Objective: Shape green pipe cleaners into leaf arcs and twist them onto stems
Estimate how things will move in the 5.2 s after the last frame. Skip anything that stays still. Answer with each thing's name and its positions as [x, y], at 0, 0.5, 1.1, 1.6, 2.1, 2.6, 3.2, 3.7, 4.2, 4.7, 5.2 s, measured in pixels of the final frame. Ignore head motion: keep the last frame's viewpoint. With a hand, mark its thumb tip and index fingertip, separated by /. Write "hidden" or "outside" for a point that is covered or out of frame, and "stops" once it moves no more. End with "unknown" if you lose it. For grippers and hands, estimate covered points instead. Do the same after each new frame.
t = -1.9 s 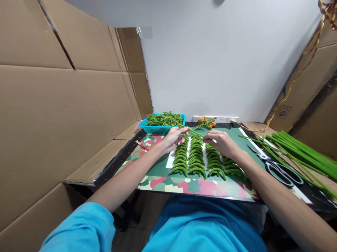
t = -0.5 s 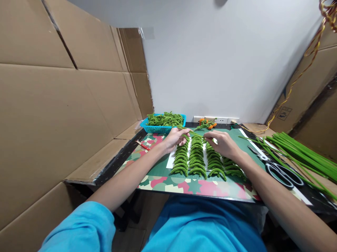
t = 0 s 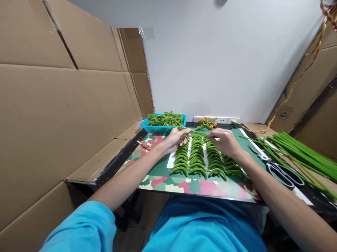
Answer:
green pipe cleaner stem bunch: [194, 132] [194, 132] [193, 131] [186, 126] [196, 132] [197, 126] [198, 129] [196, 129] [197, 130] stops
left hand: [192, 130]/[191, 133] [192, 130]/[192, 132] [193, 128]/[192, 130] [191, 123]/[190, 131] [200, 135]/[196, 142] [194, 126]/[191, 130] [194, 127]/[191, 129] [193, 128]/[192, 129] [196, 130]/[194, 132] [199, 132]/[196, 135] [200, 132]/[196, 134]
right hand: [210, 136]/[207, 140] [210, 136]/[206, 140] [206, 136]/[203, 139] [201, 139]/[194, 133] [204, 137]/[198, 127] [212, 127]/[209, 121] [209, 131]/[207, 129] [207, 133]/[205, 129] [207, 133]/[204, 133] [207, 130]/[211, 125] [208, 127]/[210, 129]

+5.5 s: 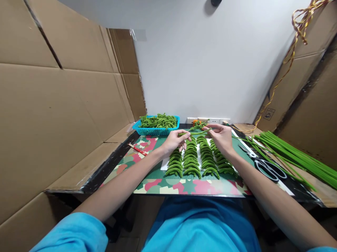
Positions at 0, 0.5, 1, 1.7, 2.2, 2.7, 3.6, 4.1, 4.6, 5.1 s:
left hand: [194, 133]/[190, 136] [194, 133]/[190, 137] [194, 134]/[192, 136] [196, 135]/[192, 137] [199, 140]/[192, 142] [201, 142]/[194, 144] [196, 134]/[192, 137] [196, 134]/[192, 135] [196, 133]/[192, 137] [197, 134]/[193, 139]
right hand: [203, 127]/[205, 128] [199, 134]/[196, 137] [197, 136]/[198, 141] [196, 139]/[197, 141] [198, 144]/[197, 147] [196, 145]/[197, 147] [198, 136]/[197, 138] [193, 140]/[196, 144] [196, 137]/[195, 140] [198, 137]/[195, 136]

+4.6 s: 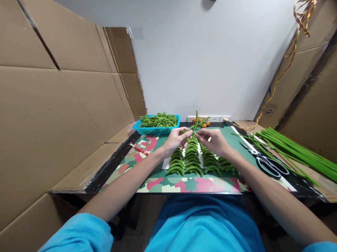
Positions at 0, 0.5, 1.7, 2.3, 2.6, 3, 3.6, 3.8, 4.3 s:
green pipe cleaner stem bunch: [194, 131] [196, 133] [196, 133] [195, 129] [196, 130] [195, 130] [197, 136] stops

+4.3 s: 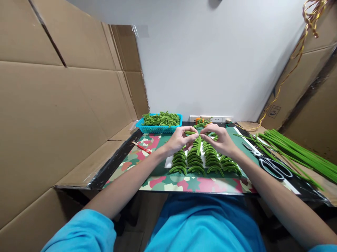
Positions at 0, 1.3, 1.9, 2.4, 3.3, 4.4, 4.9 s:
green pipe cleaner stem bunch: [200, 137] [201, 133] [198, 131] [200, 133] [195, 135] [197, 129] [197, 133]
left hand: [202, 134]/[198, 136] [205, 136]/[199, 135] [201, 131]/[196, 130] [201, 136]/[198, 135] [195, 134]/[193, 136] [201, 134]/[196, 137] [197, 137]/[195, 140]
right hand: [201, 134]/[201, 137] [206, 131]/[202, 134] [204, 133]/[199, 129] [205, 133]/[200, 132] [200, 140]/[198, 145] [200, 134]/[198, 136] [199, 137]/[198, 139]

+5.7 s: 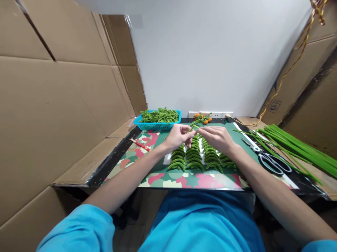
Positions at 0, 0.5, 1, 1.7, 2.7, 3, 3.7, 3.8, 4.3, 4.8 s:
green pipe cleaner stem bunch: [194, 127] [198, 132] [196, 131] [197, 126] [201, 123] [200, 125] [200, 124] [201, 127] [204, 130] [205, 126]
left hand: [199, 133]/[193, 138] [194, 135]/[198, 134] [197, 135]/[196, 137] [198, 133]/[195, 136] [199, 129]/[193, 132] [200, 132]/[194, 137] [197, 126]/[198, 131] [200, 130]/[200, 137] [202, 131]/[199, 131] [201, 130]/[197, 137]
right hand: [202, 133]/[195, 133] [197, 134]/[200, 140] [197, 134]/[197, 140] [201, 136]/[197, 137] [197, 126]/[197, 133] [194, 128]/[197, 134] [201, 125]/[193, 126] [201, 124]/[194, 128] [201, 125]/[198, 127] [204, 126]/[204, 127]

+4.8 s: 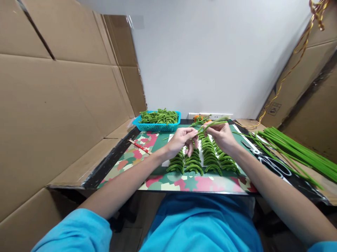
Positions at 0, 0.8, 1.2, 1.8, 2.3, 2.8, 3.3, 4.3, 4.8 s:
green pipe cleaner stem bunch: [205, 128] [207, 132] [207, 136] [207, 137] [205, 128] [204, 132] [200, 127] [202, 127] [204, 131]
left hand: [201, 131]/[196, 139] [202, 135]/[201, 139] [199, 140]/[199, 143] [199, 143]/[197, 147] [200, 134]/[200, 139] [201, 135]/[201, 143] [196, 134]/[195, 141] [197, 132]/[193, 140] [203, 133]/[203, 140]
right hand: [204, 128]/[203, 129] [205, 125]/[204, 133] [201, 130]/[204, 139] [200, 132]/[203, 140] [206, 126]/[206, 131] [202, 130]/[203, 132] [210, 123]/[210, 126] [214, 118]/[212, 118] [214, 118]/[211, 120]

